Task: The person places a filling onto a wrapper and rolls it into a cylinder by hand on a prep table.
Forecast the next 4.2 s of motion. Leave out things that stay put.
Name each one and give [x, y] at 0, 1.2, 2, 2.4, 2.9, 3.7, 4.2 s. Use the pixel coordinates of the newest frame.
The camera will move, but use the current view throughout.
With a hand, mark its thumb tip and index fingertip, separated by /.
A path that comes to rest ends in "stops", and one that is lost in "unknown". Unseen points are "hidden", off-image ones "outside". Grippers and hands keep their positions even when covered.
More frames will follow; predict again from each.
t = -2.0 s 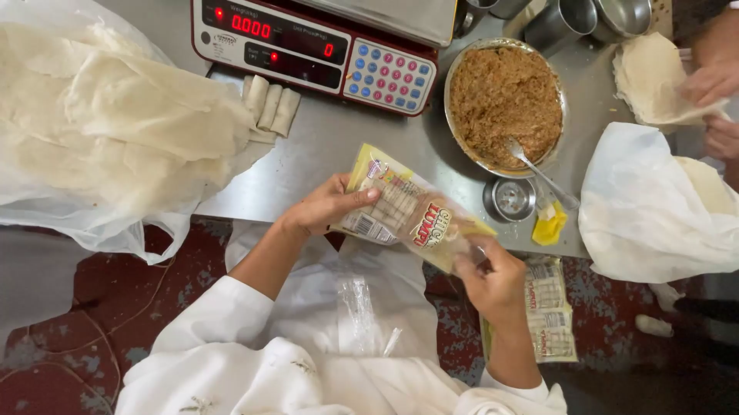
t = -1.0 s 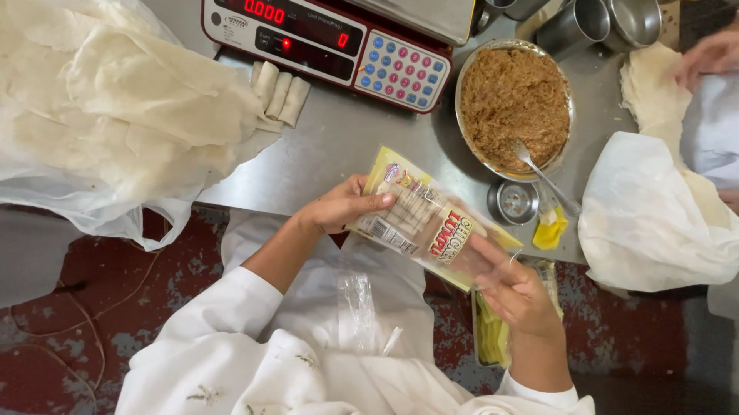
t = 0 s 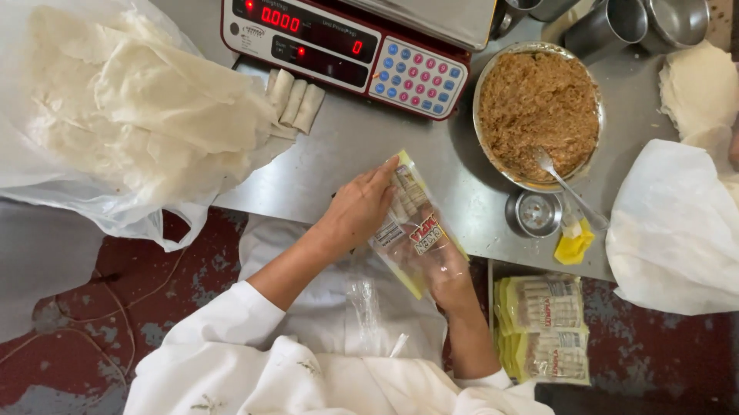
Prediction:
yellow-edged lumpia packet: [413, 226] [417, 214] [582, 350] [579, 344] stops
spring roll wrapper: hidden hidden hidden hidden [161, 81] [324, 107] [445, 167]
left hand: [391, 189]/[394, 158] [289, 100]/[286, 67] [404, 211]/[403, 175] [378, 191]/[375, 188] [221, 54]/[205, 63] [344, 109]/[360, 99] [392, 190]/[401, 192]
right hand: [416, 254]/[416, 225] [448, 245]/[442, 218] [589, 368]/[592, 363] [435, 266]/[429, 259] [368, 208]/[360, 203] [383, 187]/[384, 148] [460, 206]/[497, 171]

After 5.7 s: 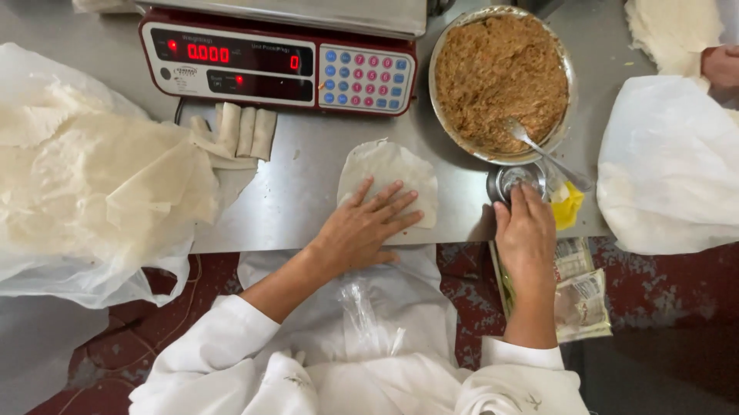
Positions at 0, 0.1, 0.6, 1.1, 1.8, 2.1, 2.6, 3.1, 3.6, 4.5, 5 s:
spring roll wrapper: [388, 187] [388, 187] [388, 187] [388, 187] [388, 187] [388, 187] [388, 187] [386, 190] [386, 198] [382, 196] [389, 207]
metal fork: [547, 156] [547, 156] [536, 144] [491, 142] [426, 217] [524, 147] [531, 159] stops
left hand: [399, 259]/[423, 213] [391, 269]/[426, 217] [389, 268]/[426, 216] [389, 270]/[428, 218] [396, 219]/[395, 182] [385, 208]/[386, 199] [337, 200]/[326, 182] [357, 196]/[350, 183] [394, 224]/[387, 216] [410, 257]/[401, 206] [384, 234]/[399, 205]
right hand: [498, 201]/[517, 185] [483, 201]/[499, 184] [528, 171]/[532, 146] [502, 162]/[494, 149] [446, 225]/[434, 222] [541, 165]/[531, 148] [424, 214]/[446, 198] [429, 211]/[449, 186] [396, 225]/[409, 189] [378, 207]/[378, 167] [389, 231]/[398, 215]

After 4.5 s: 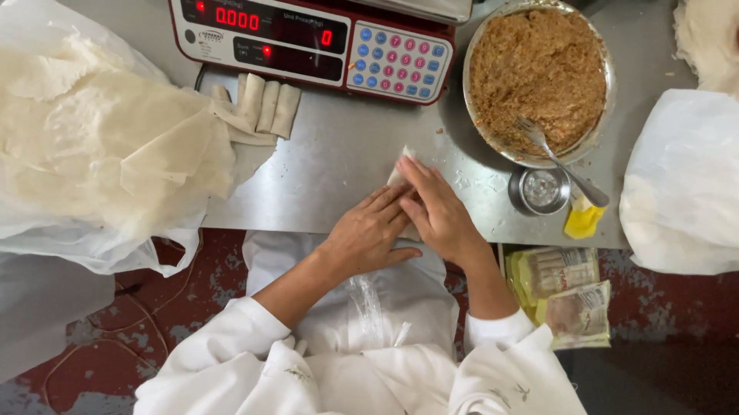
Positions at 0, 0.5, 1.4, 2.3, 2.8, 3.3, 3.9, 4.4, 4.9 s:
spring roll wrapper: [405, 190] [410, 202] [414, 192] [422, 173] [419, 171] [407, 223] [248, 179] [299, 170] [305, 161]
rolled lumpia: [285, 112] [285, 112] [285, 112] [285, 112] [285, 112] [285, 112] [291, 104] [328, 162] [335, 153]
left hand: [425, 254]/[421, 202] [401, 229]/[419, 201] [412, 207]/[411, 202] [405, 174]/[412, 172] [412, 182]/[414, 153] [391, 239]/[397, 214] [256, 185]/[255, 171] [322, 172]/[318, 152] [321, 170]/[326, 167]
right hand: [398, 201]/[402, 159] [406, 226]/[416, 211] [413, 208]/[421, 200] [433, 183]/[433, 173] [422, 183]/[429, 161] [400, 224]/[408, 206] [285, 133]/[282, 124] [338, 179]/[341, 174] [333, 184]/[340, 162]

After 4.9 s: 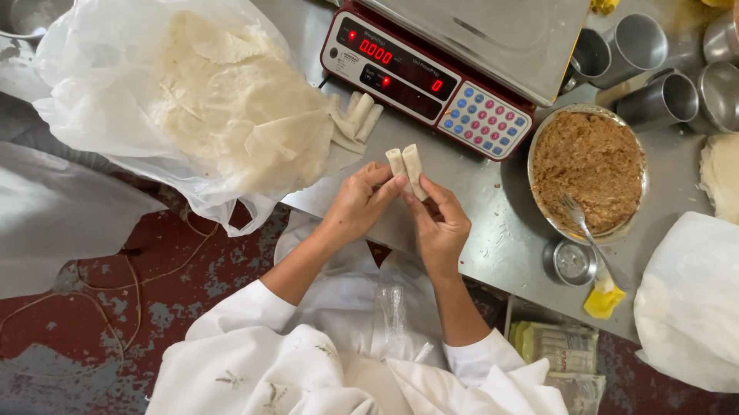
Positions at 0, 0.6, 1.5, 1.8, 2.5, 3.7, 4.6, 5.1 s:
spring roll wrapper: [397, 168] [376, 195] [340, 201] [349, 195] [335, 190] [359, 204] [319, 193] [296, 186]
rolled lumpia: [415, 172] [386, 185] [354, 194] [362, 187] [347, 182] [373, 199] [331, 186] [307, 179]
rolled lumpia: [369, 122] [369, 122] [369, 122] [372, 109] [357, 172] [386, 193] [341, 179] [316, 171]
rolled lumpia: [359, 114] [359, 114] [359, 114] [359, 114] [359, 114] [401, 180] [354, 172] [325, 162]
left hand: [401, 181]/[401, 182] [393, 142]/[394, 133] [354, 156]/[347, 134] [358, 147]/[351, 127] [346, 139]/[336, 120] [390, 160]/[385, 135] [342, 144]/[327, 120] [305, 134]/[291, 111]
right hand: [408, 196]/[423, 178] [381, 205]/[387, 187] [406, 128]/[404, 112] [371, 124]/[372, 109] [371, 155]/[372, 148] [406, 189]/[413, 173] [391, 172]/[397, 155] [307, 197]/[308, 184]

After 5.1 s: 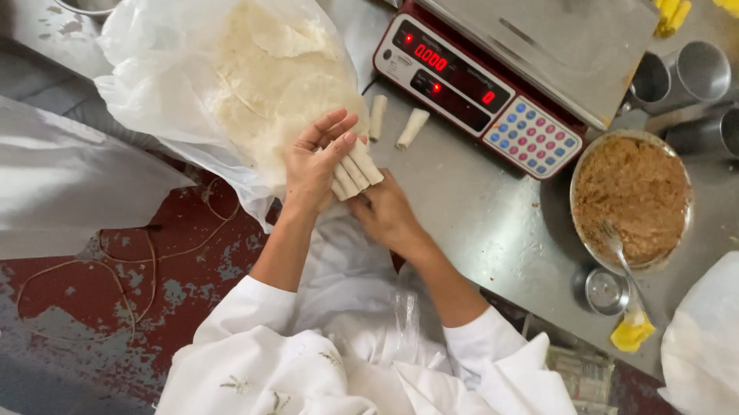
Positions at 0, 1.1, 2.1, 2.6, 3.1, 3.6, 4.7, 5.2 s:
yellow-edged lumpia packet: hidden hidden outside [543, 261] [530, 227] [509, 237] [500, 240] [502, 241]
spring roll wrapper: [337, 187] [390, 202] [428, 232] [443, 249] hidden hidden hidden hidden
rolled lumpia: [348, 180] [404, 198] [437, 230] [454, 248] hidden hidden hidden hidden
rolled lumpia: [358, 173] [419, 195] [459, 232] [480, 254] hidden hidden hidden hidden
rolled lumpia: [367, 165] [428, 188] [462, 228] [485, 249] hidden hidden hidden hidden
rolled lumpia: [378, 118] [443, 177] [469, 223] [497, 243] hidden hidden hidden hidden
left hand: [354, 136]/[340, 111] [437, 164]/[423, 131] [462, 198]/[458, 177] [496, 223]/[486, 184] [572, 297]/[576, 248] [474, 281]/[484, 267] [486, 205]/[497, 193] [475, 178]/[478, 156]
right hand: [346, 198]/[348, 185] [439, 194]/[457, 172] outside [573, 291]/[577, 287] [478, 287]/[541, 282] [467, 323]/[479, 286] [474, 269]/[506, 247] [485, 280]/[510, 250]

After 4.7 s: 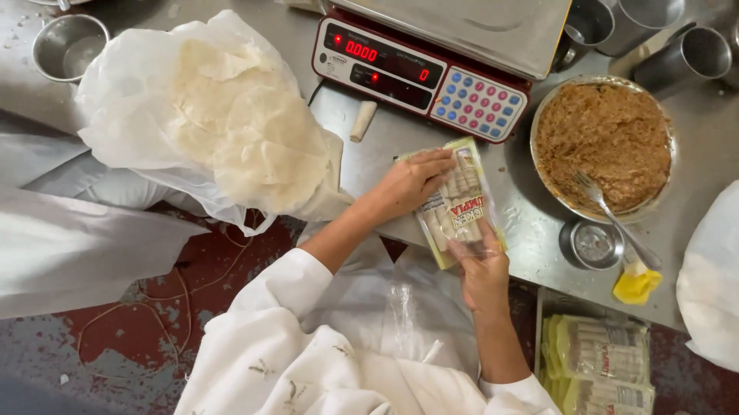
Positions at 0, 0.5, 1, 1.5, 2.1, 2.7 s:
rolled lumpia: [363, 121] [363, 121] [369, 105] [472, 213] [479, 227] [482, 232]
left hand: [448, 176]/[457, 162] [429, 151]/[429, 131] [364, 114]/[360, 116] [476, 215]/[481, 198] [472, 235]/[485, 197] [472, 228]/[476, 210]
right hand: [447, 241]/[478, 215] [460, 250]/[485, 217] [516, 265]/[515, 247] [479, 237]/[503, 197] [483, 228]/[494, 215] [475, 233]/[489, 221]

